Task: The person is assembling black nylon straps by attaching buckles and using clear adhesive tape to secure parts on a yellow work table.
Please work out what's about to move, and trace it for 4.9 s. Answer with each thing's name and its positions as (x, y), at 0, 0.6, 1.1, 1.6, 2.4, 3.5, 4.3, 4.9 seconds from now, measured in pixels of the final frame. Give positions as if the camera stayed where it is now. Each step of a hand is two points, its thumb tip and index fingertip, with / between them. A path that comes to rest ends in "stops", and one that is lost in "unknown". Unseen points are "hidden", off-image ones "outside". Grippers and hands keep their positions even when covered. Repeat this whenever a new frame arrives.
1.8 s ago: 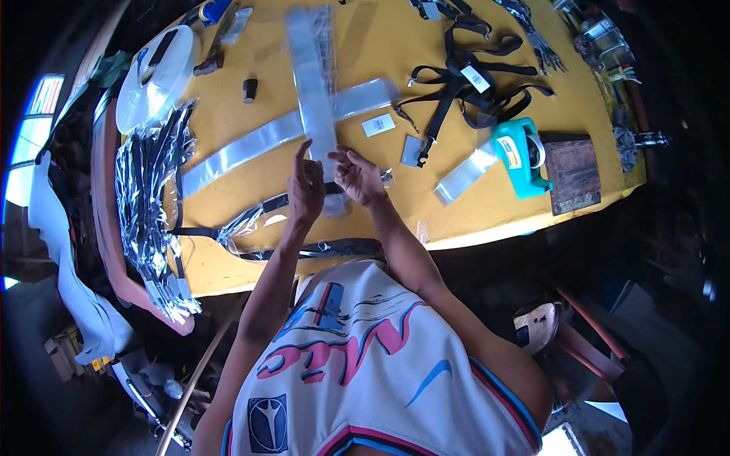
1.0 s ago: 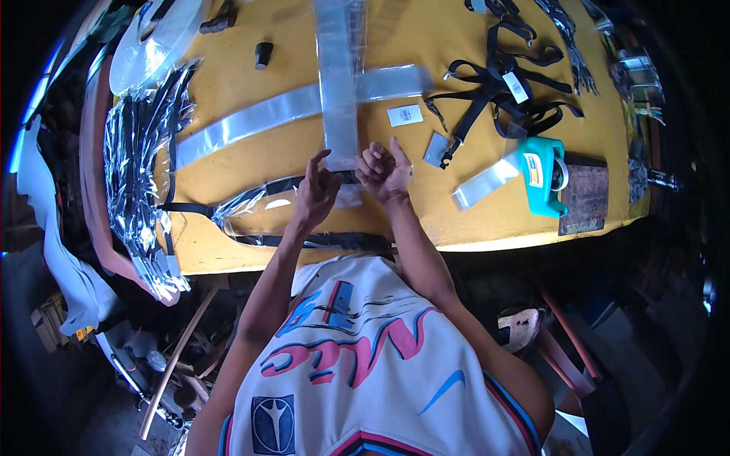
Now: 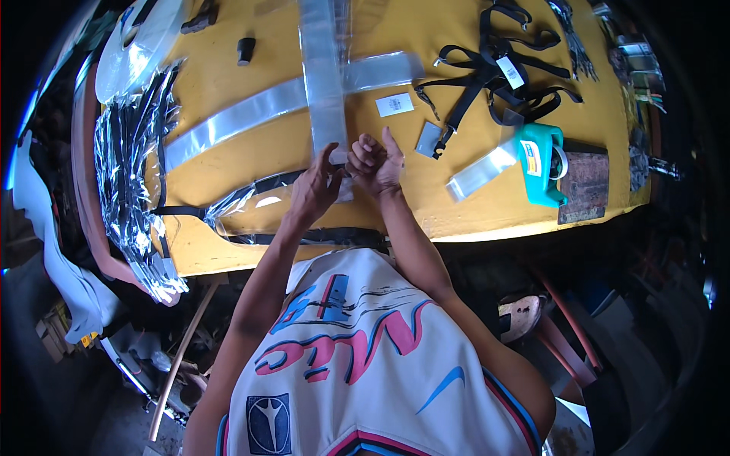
black Y-shaped strap in clear plastic sleeves: (208, 213) (208, 213) (208, 213) (208, 213) (208, 213) (213, 215) (225, 215) (236, 196)
left hand: (342, 173)/(334, 145) (324, 175)/(305, 150) (355, 201)/(348, 167) (342, 222)/(339, 192) (325, 233)/(321, 206) (278, 228)/(276, 218) (278, 213)/(275, 201) (255, 201)/(249, 194)
right hand: (389, 127)/(370, 149) (390, 126)/(370, 148) (397, 124)/(370, 143) (423, 222)/(469, 197) (454, 209)/(482, 203) (381, 219)/(376, 209) (406, 227)/(419, 229) (461, 214)/(467, 208)

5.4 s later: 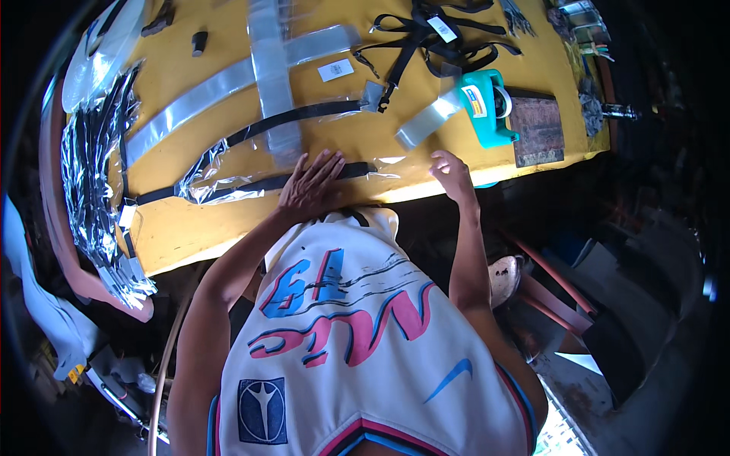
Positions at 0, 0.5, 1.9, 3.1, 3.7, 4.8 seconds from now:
left hand: (337, 195)/(342, 163) (334, 196)/(336, 160) (350, 193)/(362, 168) (359, 192)/(370, 168) (353, 193)/(363, 168) (312, 196)/(318, 166)
right hand: (430, 171)/(433, 157) (342, 188)/(355, 155) (412, 170)/(437, 178) (429, 165)/(433, 172) (378, 176)/(381, 165) (338, 199)/(349, 166)

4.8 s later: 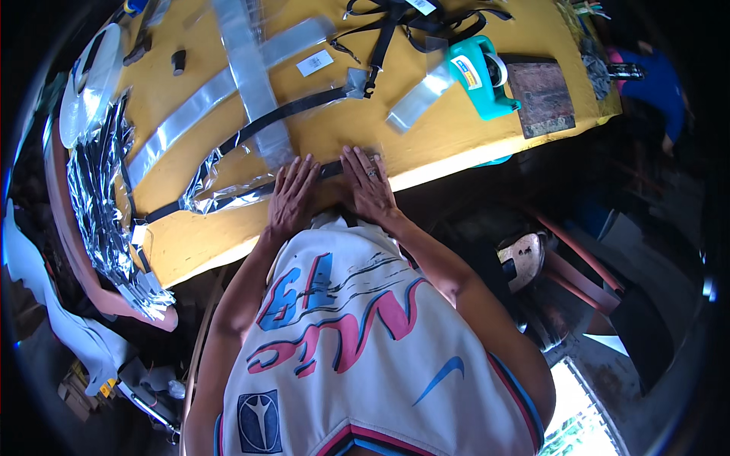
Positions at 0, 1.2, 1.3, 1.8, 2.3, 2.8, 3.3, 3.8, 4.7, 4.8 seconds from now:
left hand: (311, 192)/(311, 162) (322, 194)/(330, 170) (321, 194)/(329, 170) (319, 193)/(327, 170) (320, 193)/(327, 170) (318, 193)/(321, 166) (320, 195)/(326, 170) unknown
right hand: (339, 192)/(345, 158) (340, 191)/(346, 156) (347, 188)/(355, 154) (371, 181)/(385, 148) (337, 195)/(342, 161) unknown

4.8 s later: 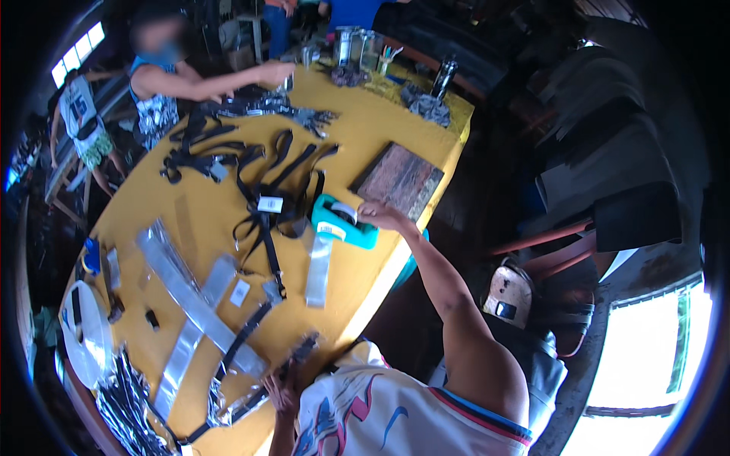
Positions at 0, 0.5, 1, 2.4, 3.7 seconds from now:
piece of clear adhesive tape: hidden hidden (364, 206) (281, 337) (267, 342)
left hand: (285, 334)/(281, 318) (274, 324)/(270, 307) (297, 375)/(290, 360) (299, 375)/(294, 359) (275, 348)/(254, 338)
right hand: (358, 220)/(359, 215) (361, 222)/(358, 213) (365, 213)/(362, 205) (290, 330)/(279, 326) (287, 329)/(274, 330)

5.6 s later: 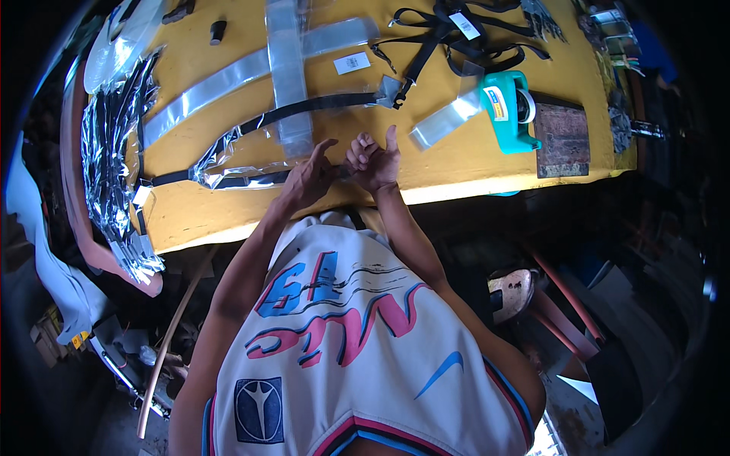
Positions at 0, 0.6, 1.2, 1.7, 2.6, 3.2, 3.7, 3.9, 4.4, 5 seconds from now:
black Y-shaped strap in clear plastic sleeves: (195, 173) (195, 173) (195, 173) (195, 173) (215, 163) (203, 158) (201, 154) stops
left hand: (335, 172)/(332, 142) (338, 171)/(329, 137) (339, 195)/(338, 163) (342, 202)/(348, 169) (198, 165)/(199, 169) (202, 152)/(206, 148) (199, 146)/(203, 145) (209, 144)/(210, 145) (206, 145)/(204, 147) (203, 145)/(200, 142)
right hand: (396, 127)/(366, 144) (398, 126)/(365, 143) (395, 126)/(365, 142) (401, 127)/(370, 141) (390, 123)/(366, 124) (231, 195)/(237, 182) (239, 187)/(246, 170) (240, 188)/(245, 170) (246, 188)/(248, 167) (248, 187)/(251, 166)

